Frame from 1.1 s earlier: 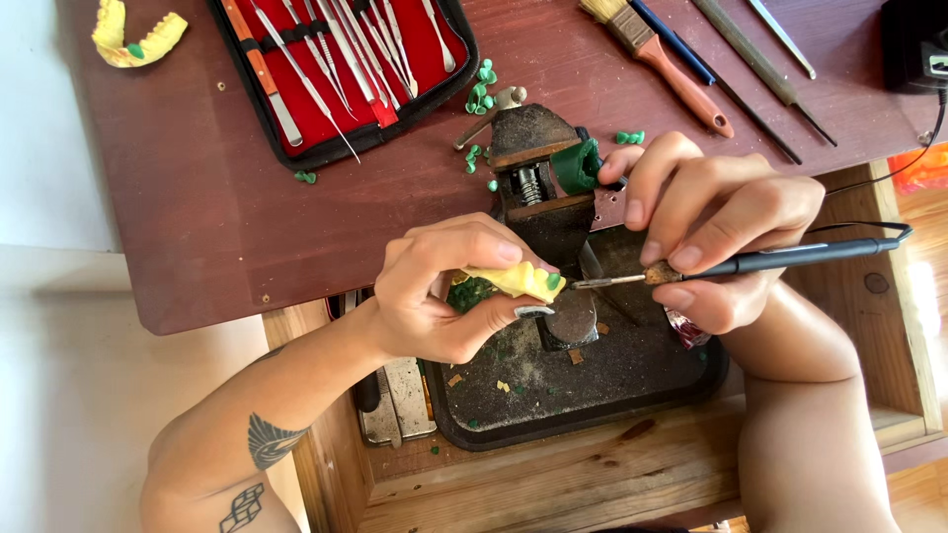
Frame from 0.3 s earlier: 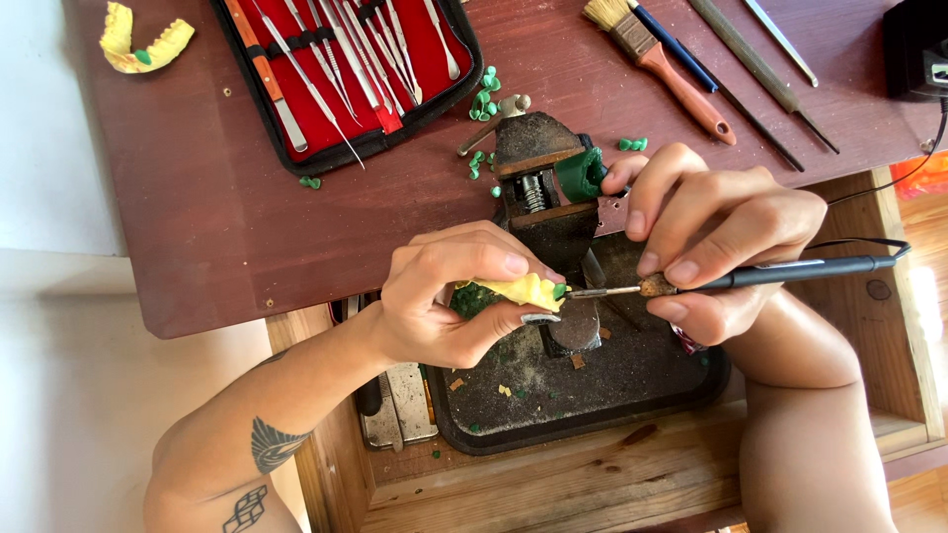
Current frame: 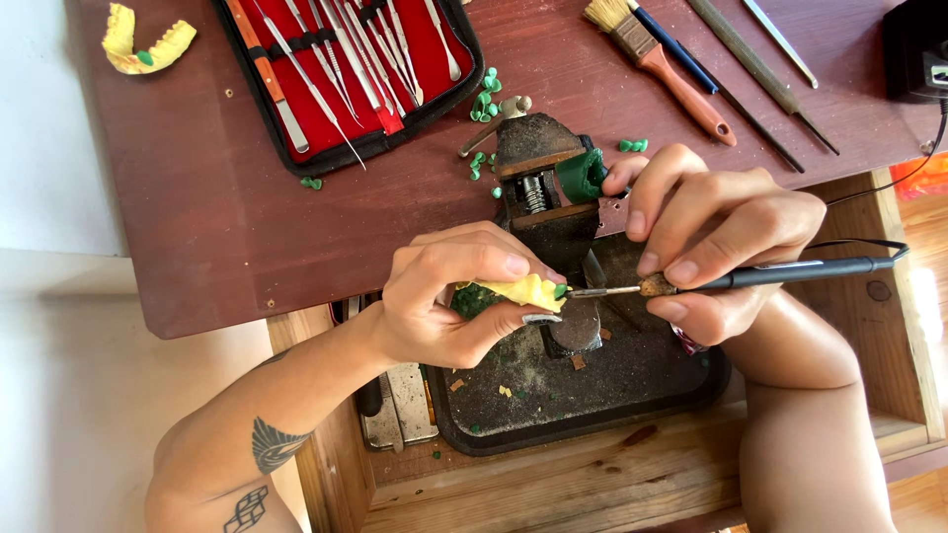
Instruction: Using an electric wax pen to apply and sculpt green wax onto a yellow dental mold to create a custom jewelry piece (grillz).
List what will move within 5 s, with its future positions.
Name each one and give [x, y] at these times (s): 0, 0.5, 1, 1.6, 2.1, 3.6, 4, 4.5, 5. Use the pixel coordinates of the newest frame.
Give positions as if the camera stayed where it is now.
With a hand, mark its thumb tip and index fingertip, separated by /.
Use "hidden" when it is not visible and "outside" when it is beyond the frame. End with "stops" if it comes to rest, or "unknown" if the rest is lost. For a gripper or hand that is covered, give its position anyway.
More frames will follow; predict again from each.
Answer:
left hand: [529, 313]/[518, 274] [530, 313]/[518, 274] [529, 311]/[518, 271] [529, 313]/[518, 274] [529, 313]/[517, 274] [535, 321]/[527, 295] stops

